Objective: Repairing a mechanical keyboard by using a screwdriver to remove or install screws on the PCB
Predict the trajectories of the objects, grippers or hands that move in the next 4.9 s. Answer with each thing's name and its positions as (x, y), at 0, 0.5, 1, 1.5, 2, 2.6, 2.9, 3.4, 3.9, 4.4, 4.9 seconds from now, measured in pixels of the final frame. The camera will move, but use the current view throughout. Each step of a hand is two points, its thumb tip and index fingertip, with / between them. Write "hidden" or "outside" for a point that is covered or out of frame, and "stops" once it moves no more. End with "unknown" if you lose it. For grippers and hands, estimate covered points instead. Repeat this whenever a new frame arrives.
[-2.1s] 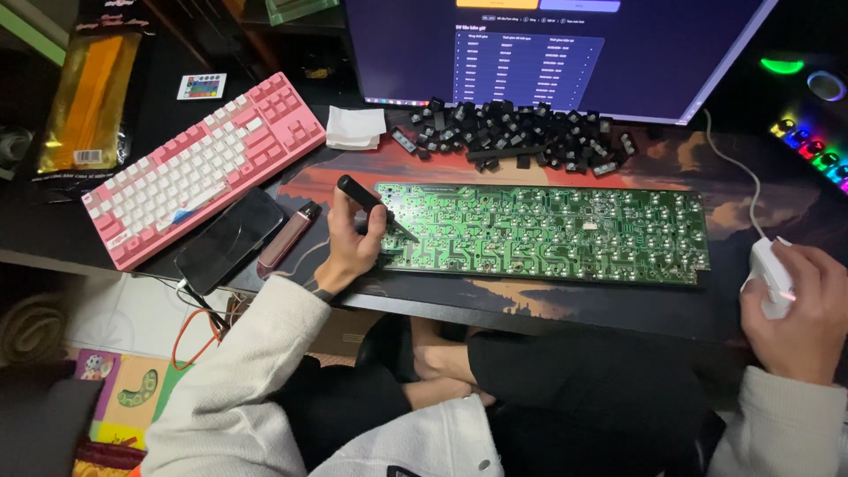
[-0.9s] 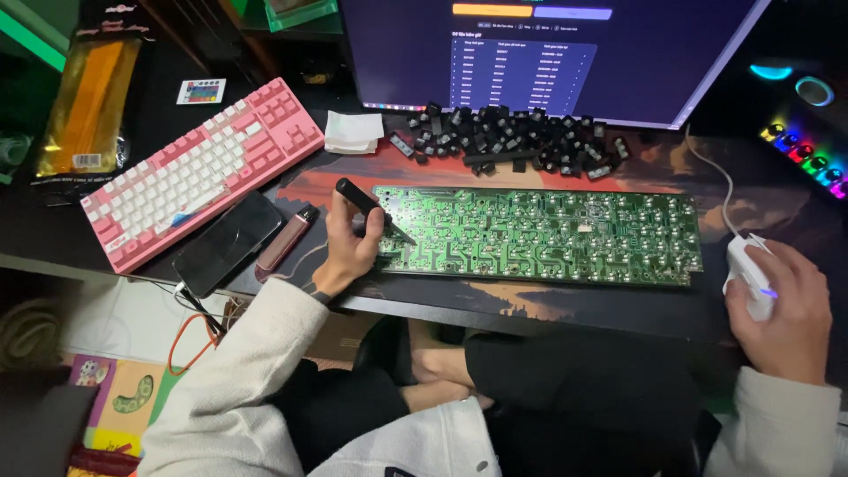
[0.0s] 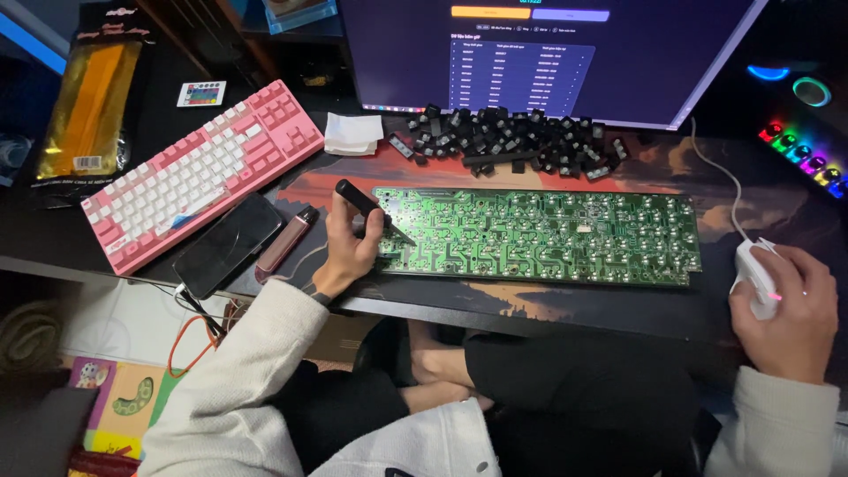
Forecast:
white wired computer mouse: (757, 277) (754, 278) (749, 279) (764, 279) (769, 276) (775, 276) (775, 276) (771, 273) (760, 272) stops
right hand: (749, 289)/(760, 253) (745, 290)/(754, 253) (742, 289)/(750, 255) (756, 289)/(770, 258) (761, 286)/(776, 255) (765, 287)/(781, 255) (767, 287)/(782, 255) (759, 282)/(776, 251) (753, 280)/(767, 248) stops

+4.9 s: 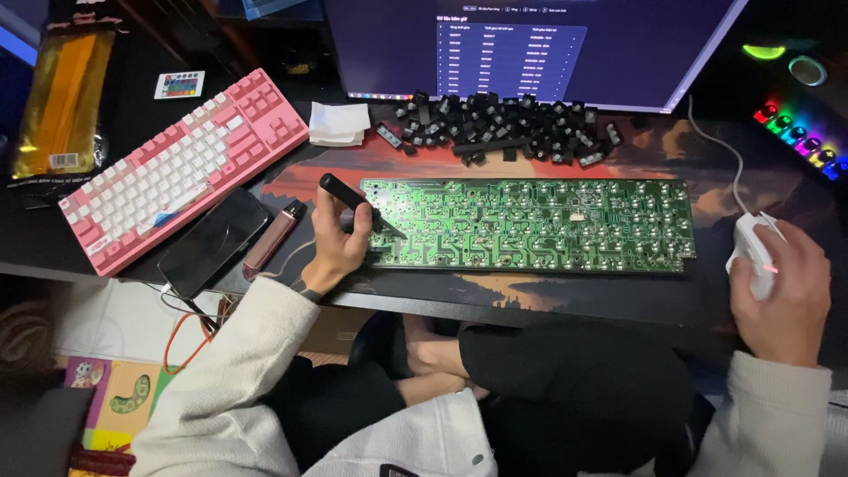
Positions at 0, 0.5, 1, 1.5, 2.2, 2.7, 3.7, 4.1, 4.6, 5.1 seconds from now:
right hand: (745, 263)/(762, 231) (749, 263)/(764, 231) (751, 266)/(765, 235) (732, 270)/(743, 236) (728, 271)/(741, 236) (743, 270)/(756, 238) (741, 274)/(754, 240) (743, 275)/(753, 239) (741, 274)/(752, 238) (751, 266)/(763, 233)

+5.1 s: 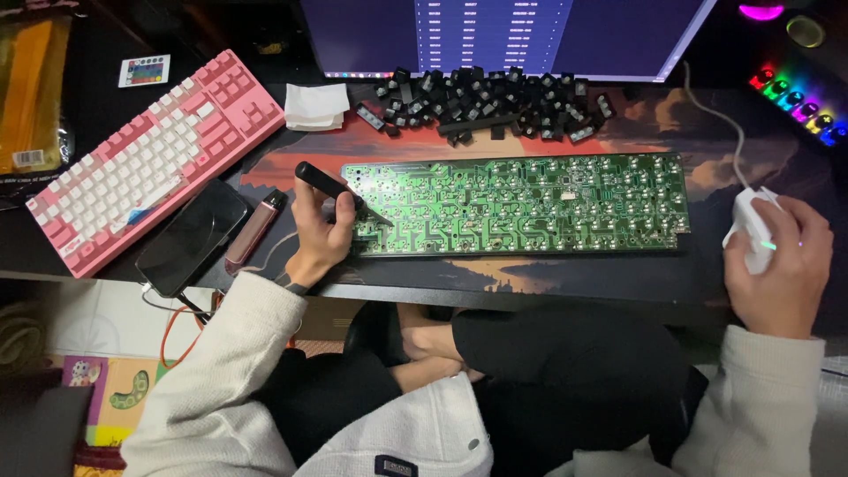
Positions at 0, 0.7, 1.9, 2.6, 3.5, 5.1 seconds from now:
black screwdriver: (337, 189) (338, 188) (330, 154) (329, 166) (303, 185) (331, 187)
white wired computer mouse: (754, 229) (757, 222) hidden (718, 259) (751, 233) (723, 260)
left hand: (348, 193)/(338, 183) (348, 191)/(337, 178) (343, 163)/(331, 156) (363, 170)/(318, 157) (270, 159)/(303, 131) (308, 160)/(309, 162)

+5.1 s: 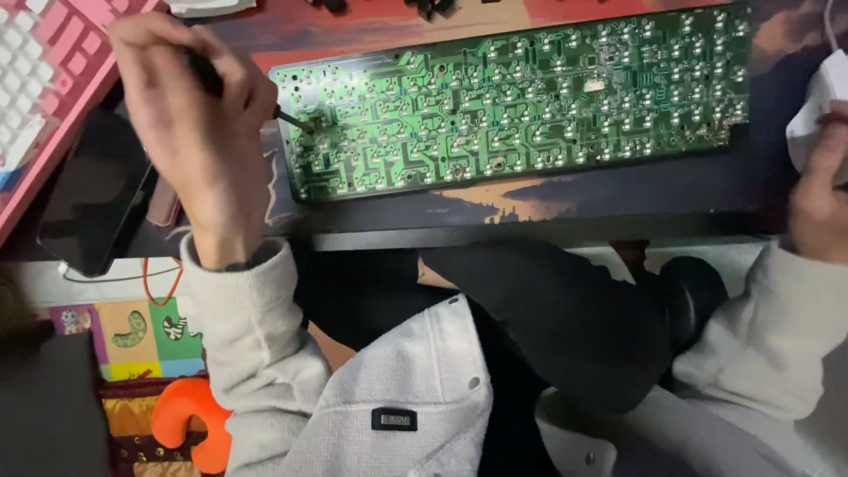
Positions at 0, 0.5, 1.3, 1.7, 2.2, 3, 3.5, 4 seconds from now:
black screwdriver: (241, 93) (367, 139) (420, 140) (436, 135) (459, 113) (456, 136) (496, 107) (488, 99)
left hand: (174, 48)/(182, 46) (340, 129)/(386, 122) (409, 216)/(345, 61) (392, 215)/(320, 66) (395, 208)/(323, 68) (397, 207)/(336, 73) stops
right hand: (834, 130)/(826, 110) (473, 195)/(448, 155) (428, 184)/(373, 96) (427, 159)/(392, 109) (452, 142)/(444, 86) (471, 122)/(431, 138) (499, 118)/(485, 84) (490, 105)/(475, 85)

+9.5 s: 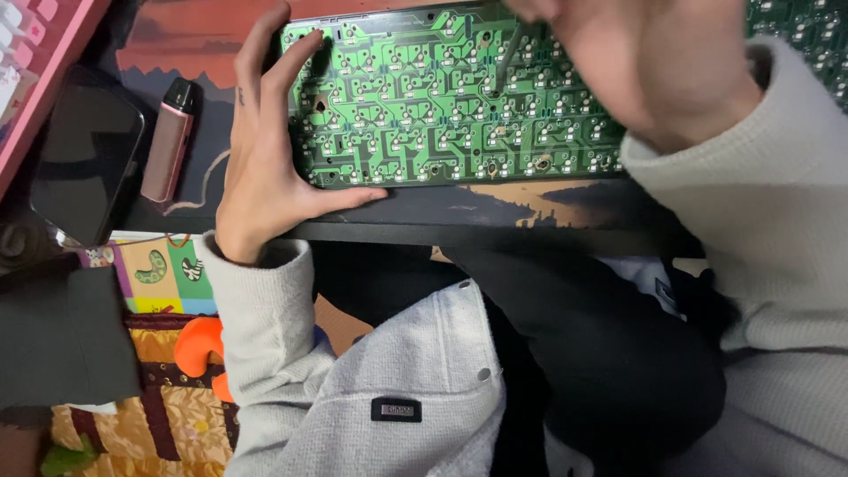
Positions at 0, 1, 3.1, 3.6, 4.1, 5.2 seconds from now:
black screwdriver: hidden (503, 12) hidden hidden (655, 59) (608, 90)

